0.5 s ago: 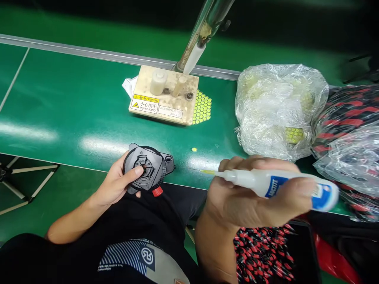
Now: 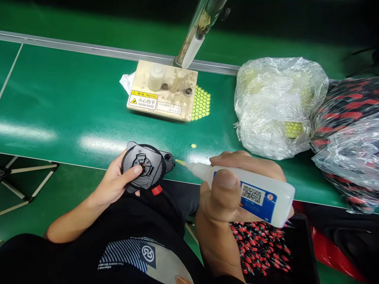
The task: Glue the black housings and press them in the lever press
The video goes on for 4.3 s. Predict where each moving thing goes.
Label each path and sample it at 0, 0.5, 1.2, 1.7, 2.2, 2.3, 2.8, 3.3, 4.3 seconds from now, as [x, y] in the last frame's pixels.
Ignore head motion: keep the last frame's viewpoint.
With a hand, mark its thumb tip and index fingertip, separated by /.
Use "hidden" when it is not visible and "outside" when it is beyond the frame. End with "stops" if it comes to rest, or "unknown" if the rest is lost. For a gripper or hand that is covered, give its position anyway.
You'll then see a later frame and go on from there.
white glue bottle with blue label: [246, 190] [241, 188] [245, 191] [232, 186] [232, 191] [228, 190] [223, 189] [221, 190] [217, 191]
right hand: [214, 167]/[210, 168] [214, 166]/[209, 168] [216, 170]/[206, 175] [207, 167]/[203, 168] [206, 173]/[204, 166] [205, 174]/[202, 170] [199, 173]/[199, 169] unknown

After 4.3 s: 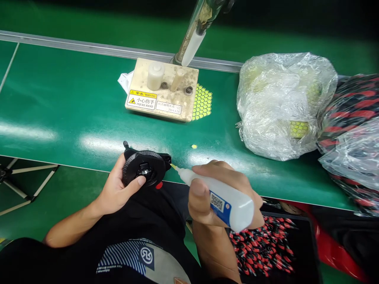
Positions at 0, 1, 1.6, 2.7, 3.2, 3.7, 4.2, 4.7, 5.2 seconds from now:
black round housing with red knob: [145, 168] [156, 141] [155, 144] [156, 147] [150, 68] [157, 68] [160, 65] stops
white glue bottle with blue label: hidden [256, 158] [266, 158] stops
metal press lever with black knob: hidden hidden hidden hidden hidden outside [280, 63] [283, 58] outside
left hand: [145, 173]/[142, 157] [158, 141]/[162, 131] [156, 145]/[161, 135] [156, 157]/[162, 129] [152, 59]/[149, 42] [154, 55]/[163, 45] stops
right hand: [193, 177]/[188, 179] [233, 155]/[264, 152] [195, 147]/[192, 146] [175, 153]/[174, 158] [179, 154]/[170, 155] unknown

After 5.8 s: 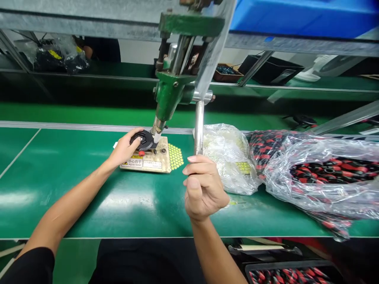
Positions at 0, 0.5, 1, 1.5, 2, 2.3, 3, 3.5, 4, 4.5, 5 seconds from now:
black round housing with red knob: [143, 141] [134, 140] [98, 138] [114, 152] [115, 153] [116, 151] [115, 125] [120, 126] stops
small yellow-green bubble level: hidden hidden hidden [144, 144] [144, 145] [144, 143] [127, 95] [127, 97] stops
metal press lever with black knob: [199, 146] [240, 133] [232, 132] stops
left hand: [140, 138]/[143, 130] [134, 137]/[134, 125] [102, 146]/[80, 99] [116, 139]/[119, 121] [114, 141]/[115, 121] [116, 140]/[115, 120] [106, 122]/[89, 94] [90, 110]/[105, 103] [114, 153]/[109, 101] [110, 148]/[110, 100] [111, 150]/[109, 101]
right hand: [190, 178]/[185, 186] [215, 187]/[251, 167] [133, 143]/[135, 150] [133, 161]/[131, 140] [134, 160]/[133, 141] [136, 152]/[134, 139] [136, 138]/[141, 126] [139, 132]/[141, 126] [139, 135]/[140, 128] [141, 136]/[140, 132] [140, 136]/[139, 135]

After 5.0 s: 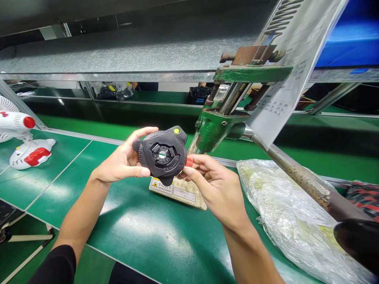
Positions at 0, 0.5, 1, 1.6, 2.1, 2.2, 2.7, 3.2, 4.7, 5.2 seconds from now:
black round housing with red knob: [162, 154] [162, 155] [163, 155] [163, 159] [163, 160] [164, 158] [163, 156] [165, 158] [165, 160] [168, 162]
left hand: [154, 175]/[157, 130] [151, 176]/[155, 132] [153, 180]/[155, 133] [156, 181]/[156, 133] [156, 181]/[157, 134] [155, 180]/[157, 134] [156, 169]/[156, 132] [160, 175]/[157, 133] [156, 166]/[157, 134] [159, 176]/[159, 138]
right hand: [181, 166]/[179, 165] [181, 165]/[178, 166] [183, 164]/[180, 170] [187, 162]/[181, 174] [190, 161]/[187, 186] [190, 161]/[188, 187] [190, 162]/[184, 170] [191, 162]/[186, 172] [193, 163]/[192, 189] [196, 161]/[189, 175]

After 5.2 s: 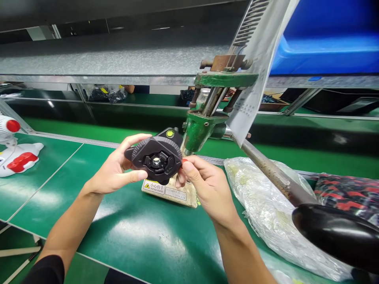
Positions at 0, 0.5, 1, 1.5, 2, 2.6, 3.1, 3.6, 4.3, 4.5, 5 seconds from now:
black round housing with red knob: [157, 159] [166, 162] [167, 161] [170, 171] [171, 171] [172, 173] [172, 172] [173, 175] [173, 176] [166, 172] [175, 180]
small yellow-green bubble level: [170, 133] [175, 140] [175, 142] hidden hidden hidden hidden hidden hidden hidden hidden
left hand: [148, 174]/[148, 136] [154, 175]/[158, 150] [143, 157]/[163, 153] [150, 188]/[168, 172] [149, 181]/[168, 179] [148, 183]/[169, 184] [149, 185]/[168, 184] [151, 187]/[165, 181] [154, 193]/[160, 176] [149, 189]/[156, 164] [160, 191]/[162, 180]
right hand: [182, 157]/[178, 171] [194, 153]/[191, 179] [192, 152]/[192, 177] [187, 154]/[179, 161] [187, 153]/[179, 154] [191, 154]/[180, 153] [192, 155]/[181, 154] [193, 153]/[183, 156] [192, 154]/[181, 160] [187, 158]/[180, 166] [195, 156]/[188, 154]

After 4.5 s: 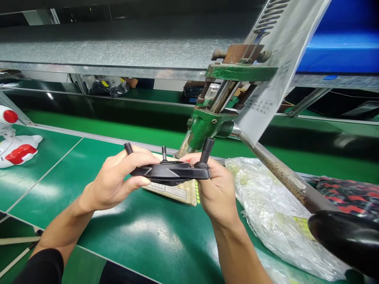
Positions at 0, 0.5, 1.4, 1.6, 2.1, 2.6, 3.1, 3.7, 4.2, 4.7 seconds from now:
black round housing with red knob: [169, 171] [177, 179] [178, 179] [166, 159] [168, 157] [168, 157] [166, 157] [167, 156] [166, 157] [162, 157]
small yellow-green bubble level: hidden hidden hidden [184, 143] [179, 128] [179, 128] [178, 128] [178, 128] [178, 128] [175, 130]
left hand: [151, 188]/[159, 162] [162, 190]/[165, 180] [157, 195]/[166, 177] [141, 157]/[150, 150] [150, 157]/[157, 146] [147, 155]/[155, 146] [144, 152]/[154, 146] [148, 154]/[155, 145] [148, 153]/[155, 145] [142, 143]/[148, 149]
right hand: [191, 158]/[182, 165] [200, 155]/[191, 153] [201, 157]/[189, 154] [193, 164]/[183, 159] [197, 154]/[192, 179] [201, 154]/[191, 179] [195, 157]/[191, 180] [196, 157]/[191, 180] [195, 158]/[189, 176] [184, 165]/[183, 178]

